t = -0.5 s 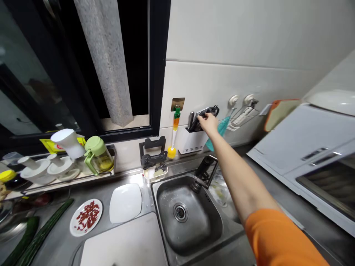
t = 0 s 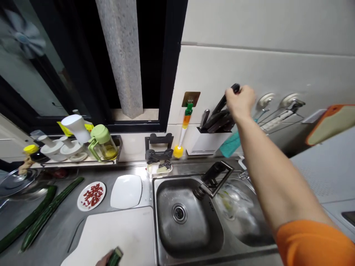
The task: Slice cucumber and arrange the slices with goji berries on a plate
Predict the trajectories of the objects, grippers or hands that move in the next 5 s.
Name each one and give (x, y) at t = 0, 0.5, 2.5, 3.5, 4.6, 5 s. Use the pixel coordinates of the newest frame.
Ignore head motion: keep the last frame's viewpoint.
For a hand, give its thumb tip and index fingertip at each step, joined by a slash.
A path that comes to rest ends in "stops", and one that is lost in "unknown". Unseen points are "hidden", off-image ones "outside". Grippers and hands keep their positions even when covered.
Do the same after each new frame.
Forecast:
short cucumber piece: hidden (87, 257) (72, 227) (86, 216) (84, 212) (83, 212)
black-handled kitchen knife: (224, 101) hidden hidden (108, 264) (109, 262) (107, 259)

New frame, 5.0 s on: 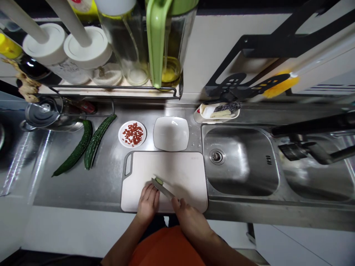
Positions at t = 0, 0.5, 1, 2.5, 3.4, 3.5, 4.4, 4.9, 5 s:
black-handled kitchen knife: (167, 193) (164, 190) (161, 185) (164, 190) (165, 191) (165, 190) (162, 185) (159, 181) (159, 180)
right hand: (184, 208)/(176, 204) (179, 203)/(172, 200) (174, 197)/(169, 195) (183, 205)/(172, 199) (181, 204)/(174, 202) (180, 204)/(173, 201) (174, 196)/(168, 195) (170, 191)/(166, 189) (172, 191)/(166, 189)

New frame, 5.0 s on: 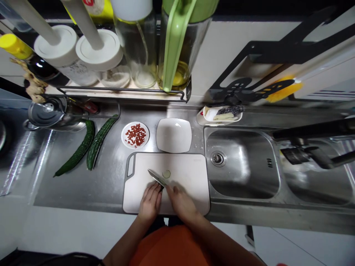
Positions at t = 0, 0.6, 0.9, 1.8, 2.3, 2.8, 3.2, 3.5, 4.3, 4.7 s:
black-handled kitchen knife: (162, 182) (171, 195) (171, 196) (168, 192) (165, 188) (163, 184) (163, 182) (167, 192) stops
right hand: (175, 193)/(169, 190) (190, 212)/(179, 205) (191, 214)/(179, 206) (186, 208)/(175, 204) (179, 201)/(171, 198) (175, 195)/(169, 194) (176, 194)/(169, 191) (187, 207)/(176, 201) (188, 212)/(176, 204) (184, 209)/(174, 204)

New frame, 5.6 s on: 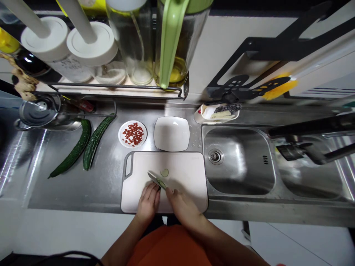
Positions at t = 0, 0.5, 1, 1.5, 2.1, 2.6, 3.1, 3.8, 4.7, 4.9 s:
black-handled kitchen knife: (161, 183) (160, 182) (169, 172) (166, 192) (166, 194) (166, 192) (164, 189) (160, 184) (168, 194) (168, 195)
right hand: (175, 195)/(168, 194) (172, 192)/(165, 188) (186, 197)/(174, 176) (186, 209)/(172, 197) (186, 210)/(173, 199) (185, 208)/(173, 202) (180, 203)/(170, 198) (172, 193)/(167, 191) (188, 212)/(176, 203) (188, 213)/(176, 203)

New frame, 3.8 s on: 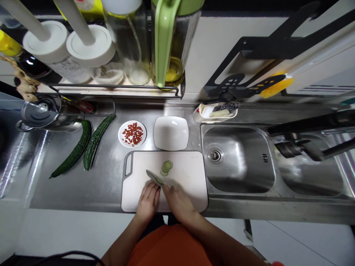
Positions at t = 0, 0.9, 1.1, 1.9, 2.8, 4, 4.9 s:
short cucumber piece: (156, 185) (157, 184) (157, 184) (156, 184) (157, 185) (158, 187) (162, 194)
black-handled kitchen knife: (160, 183) (167, 193) (168, 194) (167, 192) (163, 186) (166, 182) (169, 187)
right hand: (172, 191)/(166, 190) (188, 210)/(175, 201) (188, 211)/(176, 202) (186, 208)/(175, 203) (177, 197)/(170, 196) (184, 196)/(174, 187) (188, 205)/(176, 195)

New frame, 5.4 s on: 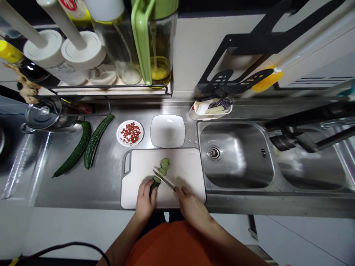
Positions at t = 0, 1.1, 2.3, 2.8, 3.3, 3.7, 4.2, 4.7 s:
black-handled kitchen knife: (168, 183) (164, 190) (164, 190) (164, 189) (164, 189) (163, 188) (162, 187) (161, 185)
right hand: (185, 200)/(175, 190) (185, 206)/(173, 199) (183, 204)/(172, 198) (184, 204)/(172, 198) (184, 203)/(172, 198) (183, 201)/(172, 199) (181, 199)/(171, 198) (178, 196)/(170, 195)

